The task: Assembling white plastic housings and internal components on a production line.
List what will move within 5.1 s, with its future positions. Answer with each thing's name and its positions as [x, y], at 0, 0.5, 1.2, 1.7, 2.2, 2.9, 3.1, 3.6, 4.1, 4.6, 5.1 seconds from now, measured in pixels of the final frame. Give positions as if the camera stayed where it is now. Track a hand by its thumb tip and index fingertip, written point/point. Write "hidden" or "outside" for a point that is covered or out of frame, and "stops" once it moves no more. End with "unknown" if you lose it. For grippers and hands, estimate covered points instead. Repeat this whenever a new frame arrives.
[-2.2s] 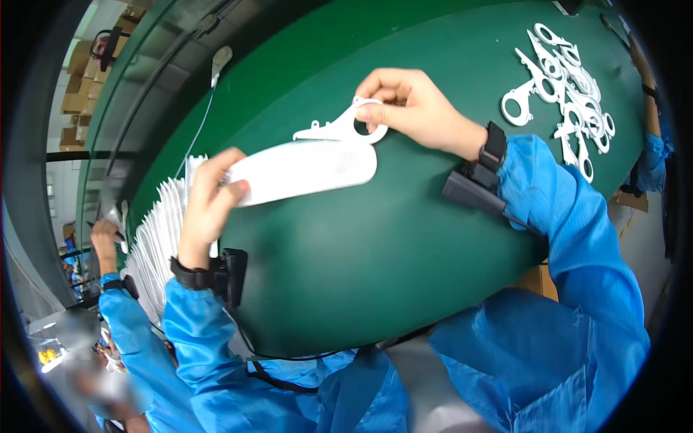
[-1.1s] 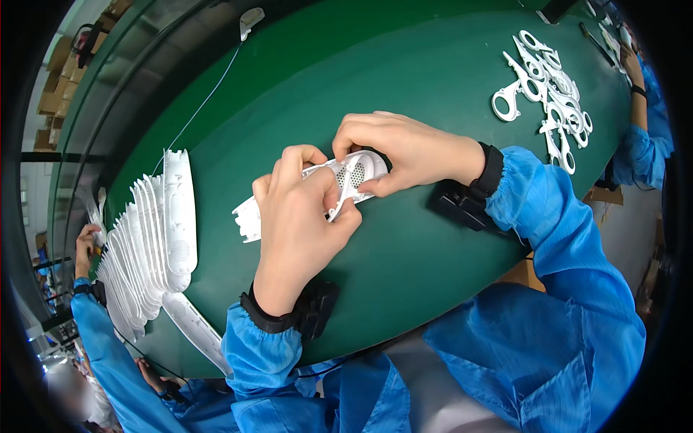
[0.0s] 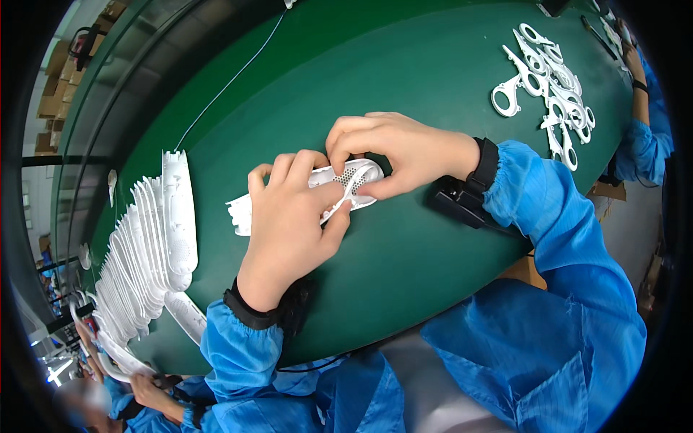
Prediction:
white curved plastic housing: [305, 193] [323, 199] [269, 74] outside stops
white curved plastic housing: [187, 317] [187, 317] [187, 317] [219, 329] [313, 198] [293, 193] [288, 206] [298, 185] [303, 175] [305, 183] [286, 195]
white plastic ring bracket: [507, 94] [507, 94] [507, 94] [507, 94] [507, 94] [454, 116] [384, 139] [329, 181] [337, 181] [333, 178] hidden
left hand: [342, 208]/[335, 203] [331, 201]/[317, 178] [216, 259]/[170, 252] [240, 343]/[238, 345] [295, 198]/[272, 206] [285, 192]/[263, 178] [303, 186]/[296, 154] [322, 199]/[310, 198] [323, 200]/[312, 199] [328, 190]/[308, 170] [310, 177]/[299, 160]
right hand: [363, 188]/[346, 173] [355, 196]/[340, 170] [346, 55]/[350, 61] [353, 7]/outside [479, 62]/[473, 56] [464, 116]/[468, 105] [388, 135]/[388, 124] [342, 178]/[338, 169] [353, 183]/[336, 167] [350, 192]/[337, 161] [338, 166]/[332, 158]

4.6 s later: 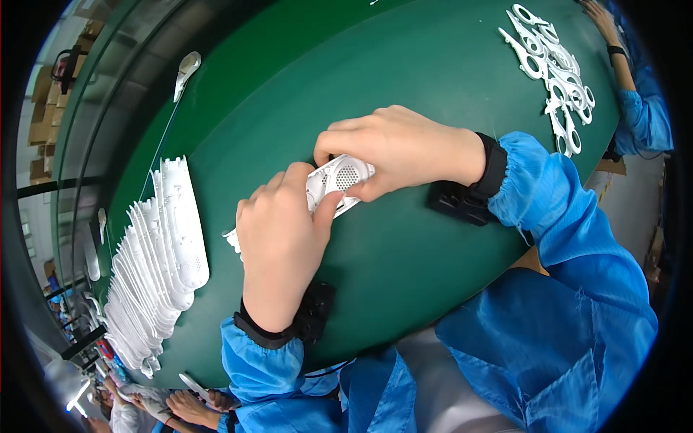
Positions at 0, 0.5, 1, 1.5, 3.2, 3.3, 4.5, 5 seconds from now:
white curved plastic housing: [305, 197] [275, 240] [300, 42] outside hidden hidden hidden hidden
white curved plastic housing: [92, 255] [92, 255] [92, 255] [92, 255] [92, 217] [94, 213] [95, 174] [177, 128]
white plastic ring bracket: hidden hidden hidden hidden [365, 106] [368, 105] [370, 139] [380, 131]
left hand: [329, 196]/[306, 177] [309, 185]/[295, 168] [305, 228]/[303, 227] [312, 226]/[309, 224] [118, 162]/[120, 163] [117, 166]/[119, 168] [85, 175]/[85, 167] [177, 155]/[167, 129]
right hand: [353, 195]/[336, 164] [338, 169]/[330, 160] [377, 33]/[375, 31] [379, 6]/[380, 1] [412, 112]/[389, 96] [411, 113]/[393, 97] [399, 127]/[378, 112] [400, 124]/[394, 119]

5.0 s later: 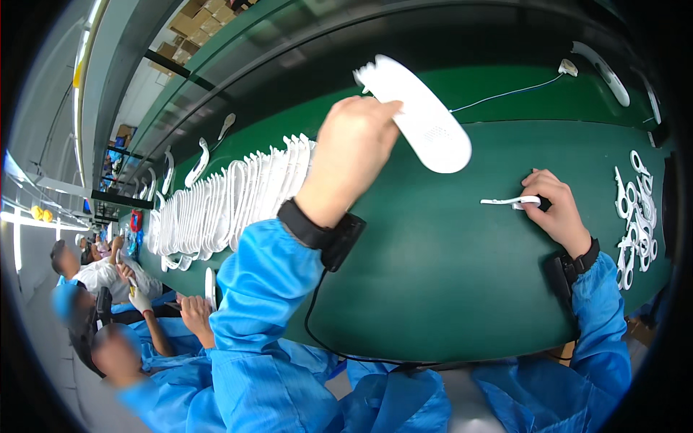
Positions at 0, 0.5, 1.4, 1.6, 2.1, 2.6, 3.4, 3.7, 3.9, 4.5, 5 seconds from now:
white curved plastic housing: [417, 114] [452, 198] [430, 211] [428, 210] [422, 210] [423, 207] [495, 94] [536, 76] stops
white plastic ring bracket: [513, 201] [553, 181] [460, 216] [460, 215] [459, 216] [459, 209] hidden hidden hidden hidden hidden
white curved plastic housing: hidden hidden hidden hidden hidden hidden [310, 266] [310, 266] [310, 266] [414, 268] [421, 222]
white plastic ring bracket: hidden [619, 193] [619, 193] [619, 193] [619, 193] [619, 193] [619, 193] [619, 193] [623, 194] [631, 198] [543, 145]
left hand: [389, 127]/[395, 106] [453, 218]/[460, 215] [448, 229]/[439, 225] [448, 231]/[440, 228] [450, 222]/[444, 197] [455, 218]/[448, 203] [460, 253]/[463, 236] [458, 264]/[460, 256] [408, 279]/[400, 262] [397, 290]/[386, 253] [438, 244]/[455, 201]
right hand: [527, 204]/[526, 198] [566, 184]/[568, 179] [473, 218]/[479, 216] [473, 222]/[476, 206] [469, 227]/[470, 205] [461, 216]/[478, 208] [519, 120]/[522, 111] [545, 127]/[547, 106] [604, 187]/[609, 165] [621, 215]/[630, 195] [574, 152]/[569, 159]

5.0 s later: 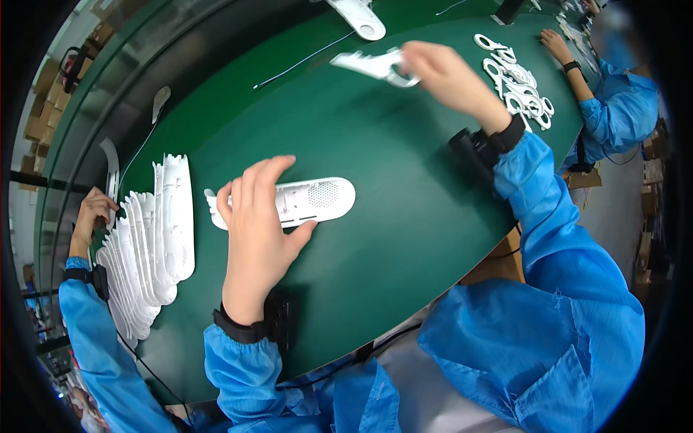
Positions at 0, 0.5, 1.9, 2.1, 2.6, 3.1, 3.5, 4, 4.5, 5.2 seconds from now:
white curved plastic housing: [284, 204] [298, 155] [299, 45] outside stops
white plastic ring bracket: [379, 66] [324, 183] hidden hidden hidden hidden hidden hidden hidden hidden
white plastic ring bracket: hidden hidden hidden hidden [506, 72] [509, 75] [450, 61] [452, 78] [454, 83] [422, 75]
left hand: [310, 215]/[299, 160] [312, 194]/[301, 185] [303, 179]/[296, 164] [319, 187]/[318, 184] [319, 205]/[320, 206] [324, 207]/[322, 207] [324, 218]/[320, 213] [317, 216]/[312, 213] stops
right hand: [416, 57]/[416, 68] [339, 159]/[349, 160] [353, 53]/[356, 62] [351, 31]/[349, 31] [497, 90]/[499, 68] [500, 82]/[506, 71] [460, 64]/[455, 53] [442, 73]/[451, 63] [447, 91]/[445, 71] [429, 72]/[426, 69]

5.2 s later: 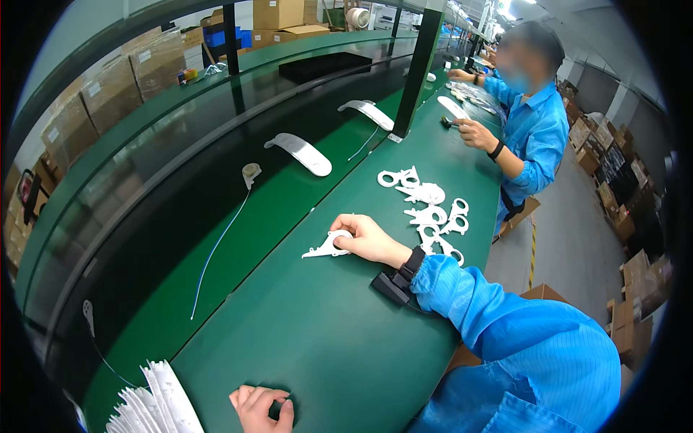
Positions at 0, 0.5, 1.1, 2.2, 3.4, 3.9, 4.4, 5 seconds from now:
white plastic ring bracket: [330, 246] [331, 246] [327, 248] [346, 227] [344, 234] [340, 236] [335, 237] [334, 234]
white curved plastic housing: hidden hidden hidden hidden hidden [97, 376] [71, 350] hidden
left hand: [290, 403]/[284, 398] [289, 403]/[285, 400] [286, 402]/[283, 398] [291, 387]/[293, 381] [144, 346]/[126, 335] [114, 348]/[102, 347] [57, 350]/[52, 347] [199, 346]/[197, 336]
right hand: [335, 240]/[332, 237] [337, 241]/[332, 237] [335, 243]/[330, 238] [354, 221]/[350, 218] [349, 228]/[346, 225] [347, 229]/[343, 228] [343, 230]/[340, 228] [341, 228]/[336, 227]

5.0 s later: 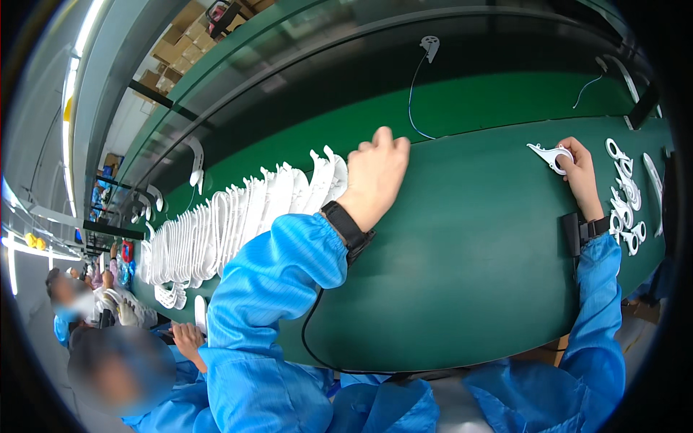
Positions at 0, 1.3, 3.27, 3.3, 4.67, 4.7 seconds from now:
row of nested white housings: [238, 222] [211, 237] [216, 232] [216, 232] [344, 217] [344, 217]
white curved plastic housing: hidden hidden [186, 324] [186, 324] [281, 280] [302, 278]
left hand: [385, 162]/[390, 153] [277, 190]/[273, 182] [345, 213]/[324, 185] [346, 211]/[325, 183] [320, 226]/[294, 215] [334, 226]/[308, 216]

